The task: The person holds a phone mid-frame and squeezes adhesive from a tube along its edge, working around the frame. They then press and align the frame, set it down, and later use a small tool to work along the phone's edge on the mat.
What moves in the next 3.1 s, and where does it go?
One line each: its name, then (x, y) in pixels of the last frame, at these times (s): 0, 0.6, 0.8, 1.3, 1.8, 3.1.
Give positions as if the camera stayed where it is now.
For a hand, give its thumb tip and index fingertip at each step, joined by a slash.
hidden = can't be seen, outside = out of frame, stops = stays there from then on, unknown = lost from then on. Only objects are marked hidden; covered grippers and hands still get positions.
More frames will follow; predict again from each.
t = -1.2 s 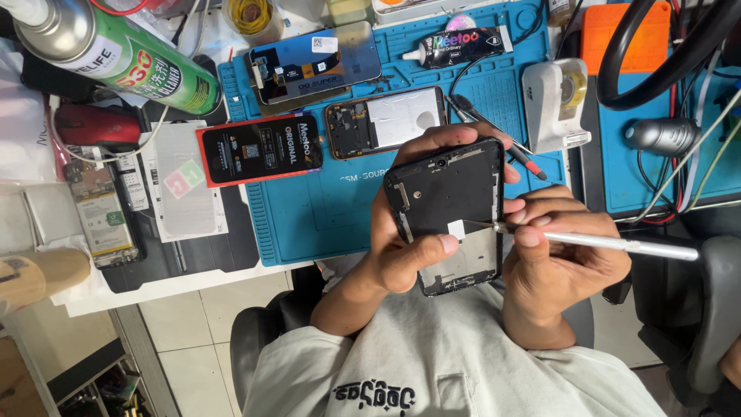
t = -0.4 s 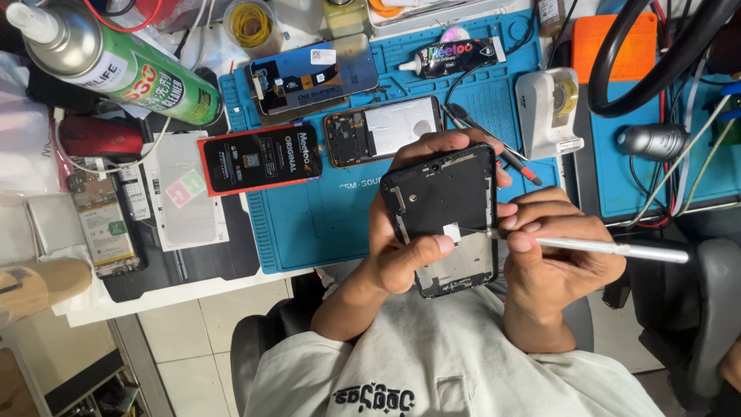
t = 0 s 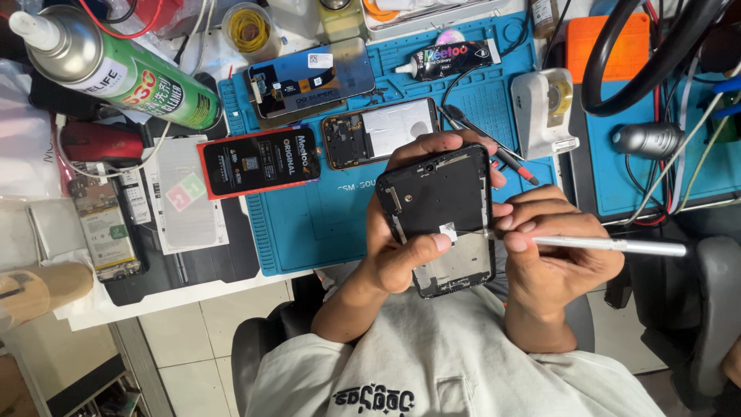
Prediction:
black phone mid-frame: (441, 220) (446, 225) (447, 227) (445, 228) (439, 215) (359, 191)
silver craft knife: (582, 242) (590, 244) (590, 244) (592, 247) (531, 269) (477, 94)
left hand: (443, 235)/(448, 148) (451, 239)/(456, 150) (451, 240)/(458, 150) (446, 244)/(457, 149) (428, 264)/(436, 159) (302, 225)/(293, 145)
right hand: (508, 232)/(529, 226) (510, 233)/(532, 228) (512, 231)/(532, 230) (519, 240)/(536, 234) (483, 249)/(497, 216) (498, 98)/(488, 85)

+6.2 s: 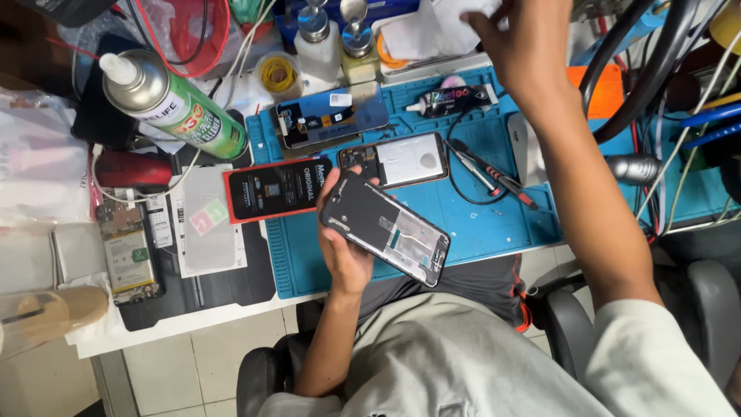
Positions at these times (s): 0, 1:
black phone mid-frame: (384, 227) (454, 192)
left hand: (328, 237)/(335, 172) (385, 141)/(465, 104)

